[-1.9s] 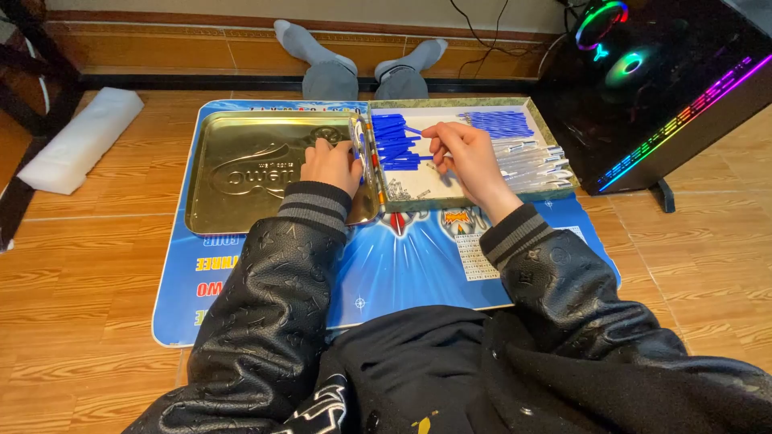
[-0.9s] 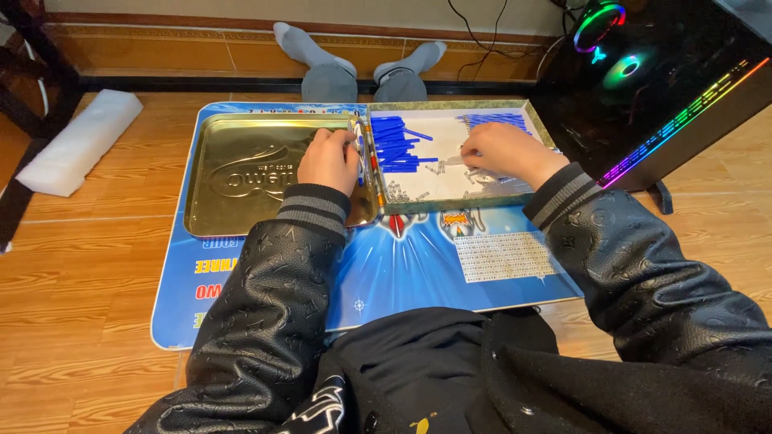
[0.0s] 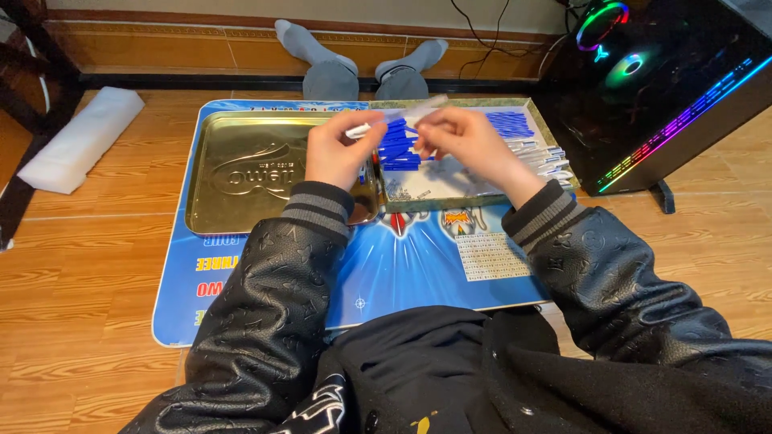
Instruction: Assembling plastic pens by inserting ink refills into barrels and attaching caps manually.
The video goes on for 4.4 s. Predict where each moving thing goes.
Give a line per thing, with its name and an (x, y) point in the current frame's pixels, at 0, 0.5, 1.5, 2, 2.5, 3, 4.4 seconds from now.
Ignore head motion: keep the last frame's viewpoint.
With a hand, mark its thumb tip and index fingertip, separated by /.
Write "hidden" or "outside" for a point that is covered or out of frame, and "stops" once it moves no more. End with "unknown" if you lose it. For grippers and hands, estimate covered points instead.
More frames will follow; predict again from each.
clear pen barrel with white clip: (392, 121) (360, 113) (361, 112) (359, 116) (347, 110) (372, 144) (375, 143)
left hand: (382, 127)/(380, 113) (362, 109)/(357, 101) (359, 110)/(355, 100) (353, 108)/(355, 107) (347, 106)/(349, 93) (391, 141)/(395, 127) (396, 144)/(398, 137)
right hand: (424, 129)/(418, 124) (407, 201)/(405, 192) (399, 202)/(398, 191) (396, 200)/(396, 195) (402, 178)/(393, 172) (414, 127)/(408, 123) (404, 126)/(393, 119)

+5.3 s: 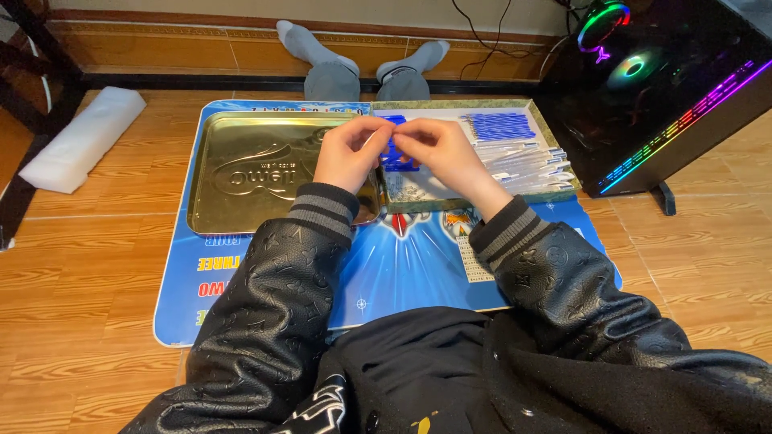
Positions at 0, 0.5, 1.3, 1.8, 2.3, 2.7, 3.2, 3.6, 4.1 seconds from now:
right hand: (397, 140)/(393, 132) (397, 203)/(397, 191) (404, 187)/(397, 181) (420, 319)/(406, 311) (432, 336)/(425, 324) (412, 331)/(411, 322) (439, 353)/(429, 322) (378, 358)/(369, 336) (390, 260)/(385, 263)

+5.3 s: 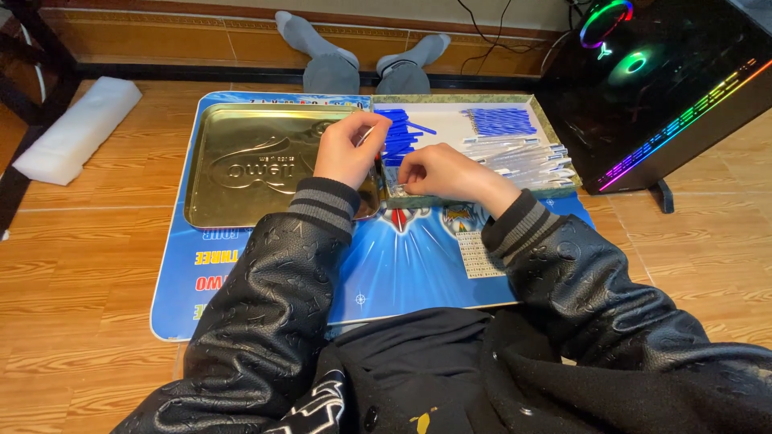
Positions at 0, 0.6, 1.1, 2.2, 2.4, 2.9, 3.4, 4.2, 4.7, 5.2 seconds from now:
clear pen barrel with white clip: (365, 135) (367, 136) (375, 140) (374, 138) (373, 136) (373, 137) (370, 136) (373, 144) (379, 149) (379, 149)
blue ink refill: hidden hidden hidden hidden hidden hidden (490, 120) (482, 98) (452, 116) (448, 120)
left hand: (384, 123)/(387, 120) (385, 124)/(389, 123) (393, 134)/(397, 128) (394, 131)/(397, 121) (394, 129)/(394, 122) (395, 130)/(394, 124) (390, 127)/(391, 121) (393, 138)/(396, 129) (397, 143)/(401, 136) (398, 145)/(402, 138)
right hand: (410, 193)/(407, 187) (410, 183)/(406, 171) (406, 129)/(398, 121) (468, 115)/(475, 109) (478, 122)/(485, 113) (483, 130)/(486, 131) (484, 117)/(491, 120) (456, 125)/(446, 118) (438, 121)/(434, 122) (441, 120)/(431, 121)

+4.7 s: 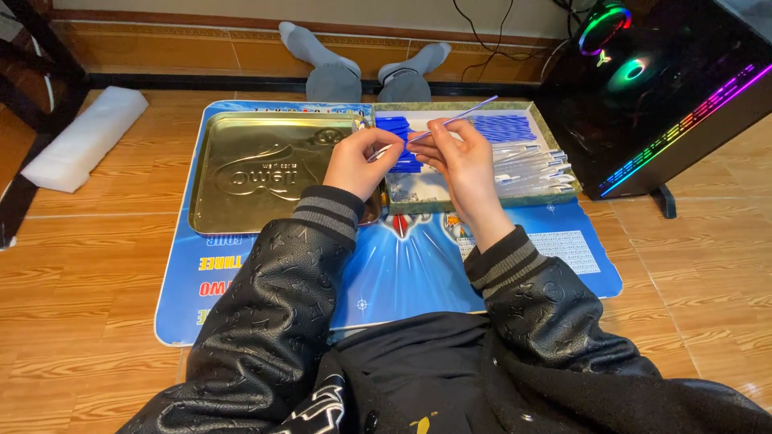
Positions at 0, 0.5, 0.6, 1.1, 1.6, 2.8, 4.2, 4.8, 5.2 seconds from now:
blue ink refill: (451, 119) (447, 123) (446, 124) (433, 125) hidden hidden hidden hidden hidden
right hand: (437, 124)/(433, 125) (440, 123)/(430, 124) (442, 121)/(427, 129) (412, 139)/(406, 141) (425, 143)/(422, 130) (415, 165)/(413, 154) (424, 132)/(414, 131) (421, 134)/(411, 131) (426, 136)/(423, 132)

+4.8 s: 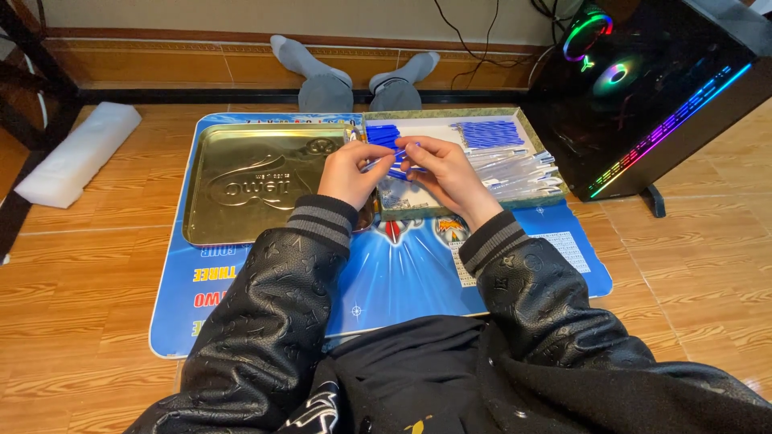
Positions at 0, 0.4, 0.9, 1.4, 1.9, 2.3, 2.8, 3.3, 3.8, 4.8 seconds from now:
clear pen barrel with white clip: (372, 164) (371, 166) (372, 167) (370, 166) (367, 162) (362, 136) (355, 127) (333, 128) (325, 120) (340, 149)
blue plastic pen cap: (399, 152) (402, 152) (402, 155) (397, 158) (384, 141) (372, 127) (357, 109) (335, 105) (327, 97) hidden
left hand: (388, 159)/(392, 152) (387, 160)/(391, 153) (389, 160)/(392, 153) (393, 166)/(388, 162) (389, 155)/(384, 156) (362, 146)/(361, 103) (358, 137)/(347, 103) (337, 140)/(329, 121) (329, 138)/(323, 133) (337, 169)/(336, 163)
right hand: (410, 144)/(400, 141) (415, 145)/(413, 141) (414, 145)/(416, 145) (406, 149)/(405, 150) (401, 150)/(386, 145) (424, 133)/(408, 129) (423, 134)/(405, 133) (422, 135)/(404, 137) (420, 139)/(403, 139) (417, 141)/(402, 141)

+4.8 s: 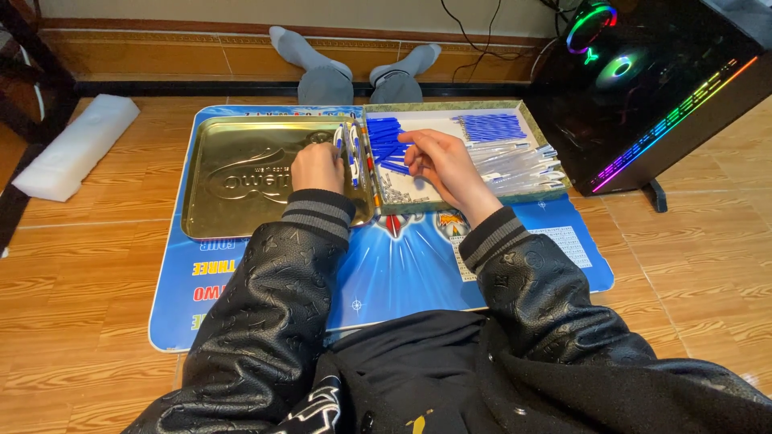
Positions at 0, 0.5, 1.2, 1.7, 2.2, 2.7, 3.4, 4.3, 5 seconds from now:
clear pen barrel with white clip: hidden hidden hidden hidden (498, 155) (492, 161) (455, 110) (322, 121) (320, 119)
left hand: (336, 163)/(335, 157) (348, 162)/(349, 161) (351, 161)/(347, 143) (349, 160)/(347, 142) (350, 159)/(348, 142) (352, 159)/(351, 145) (380, 142)/(376, 159) (317, 107)/(332, 112) (330, 108)/(342, 109)
right hand: (417, 134)/(402, 135) (417, 136)/(401, 136) (426, 134)/(420, 132) (459, 178)/(459, 168) (482, 169)/(483, 161) (479, 173)/(476, 167) (489, 83)/(490, 86) (395, 200)/(395, 187) (393, 199)/(391, 192)

